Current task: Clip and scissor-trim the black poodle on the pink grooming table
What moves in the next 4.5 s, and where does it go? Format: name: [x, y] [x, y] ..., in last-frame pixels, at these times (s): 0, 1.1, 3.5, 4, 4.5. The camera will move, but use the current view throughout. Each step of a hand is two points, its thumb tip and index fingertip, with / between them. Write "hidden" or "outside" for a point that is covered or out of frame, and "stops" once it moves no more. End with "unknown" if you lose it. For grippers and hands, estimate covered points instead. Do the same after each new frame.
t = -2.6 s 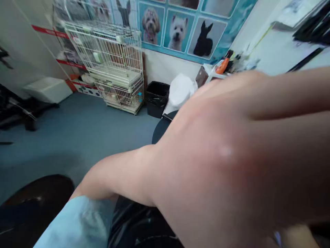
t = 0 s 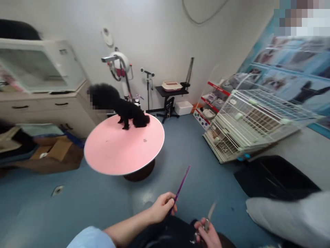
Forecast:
black poodle: [124, 109] hidden [101, 110] [99, 109] [103, 110]
black electric clipper: [292, 239] [292, 239] [116, 105] [94, 101] [93, 106]
left hand: [176, 199]/[178, 203] [194, 206]/[187, 203] [111, 135]/[118, 136] [115, 141]/[119, 138] [123, 142]/[124, 142]
right hand: [196, 224]/[197, 222] outside [108, 98]/[110, 101] [87, 96]/[91, 98] [88, 100]/[92, 102]

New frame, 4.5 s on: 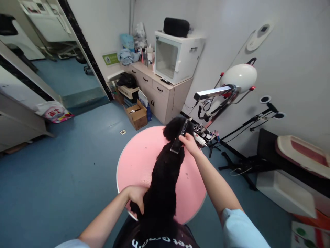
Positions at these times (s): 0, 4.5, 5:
black electric clipper: [180, 136] [133, 176] [159, 142]
right hand: [178, 135]/[181, 137] [129, 180]/[135, 180] [156, 141]/[161, 143]

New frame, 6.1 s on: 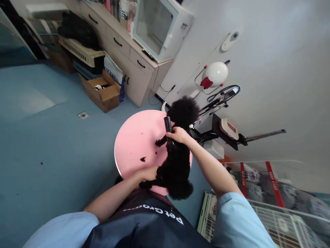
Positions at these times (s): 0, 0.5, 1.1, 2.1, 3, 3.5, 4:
black poodle: [178, 153] [178, 152] [178, 148] [178, 145] [176, 143] [178, 147] [180, 151]
black electric clipper: [169, 131] [178, 130] [176, 144] [181, 161] [178, 154] [167, 166] [179, 204]
left hand: [161, 178]/[162, 178] [159, 177]/[159, 176] [158, 177]/[157, 176] [164, 166]/[166, 165] [156, 157]/[161, 171] unknown
right hand: [166, 134]/[171, 136] [176, 129]/[179, 132] [173, 148]/[177, 149] [175, 169]/[179, 163] [168, 160]/[177, 160] [154, 173]/[161, 171] [167, 198]/[173, 190]

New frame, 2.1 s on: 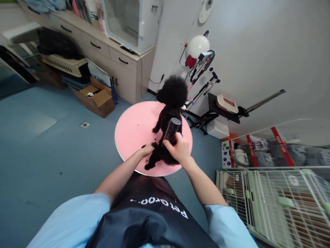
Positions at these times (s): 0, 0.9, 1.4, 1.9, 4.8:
black electric clipper: [171, 133] [166, 127] [160, 141] [179, 171] [172, 161]
left hand: [161, 145]/[163, 145] [151, 138]/[159, 150] unknown
right hand: [165, 140]/[169, 136] [158, 135]/[166, 133] [150, 150]/[156, 147] [167, 169]/[171, 162] [165, 161]/[167, 156]

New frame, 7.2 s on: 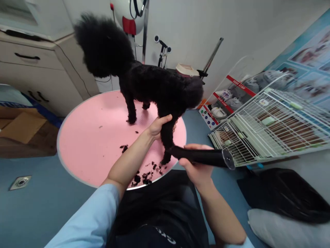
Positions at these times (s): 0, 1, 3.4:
black poodle: [152, 84] hidden [149, 95]
black electric clipper: [202, 157] [189, 149] [170, 139]
right hand: [174, 162]/[184, 151] [178, 152]/[185, 146] [163, 143]/[163, 140]

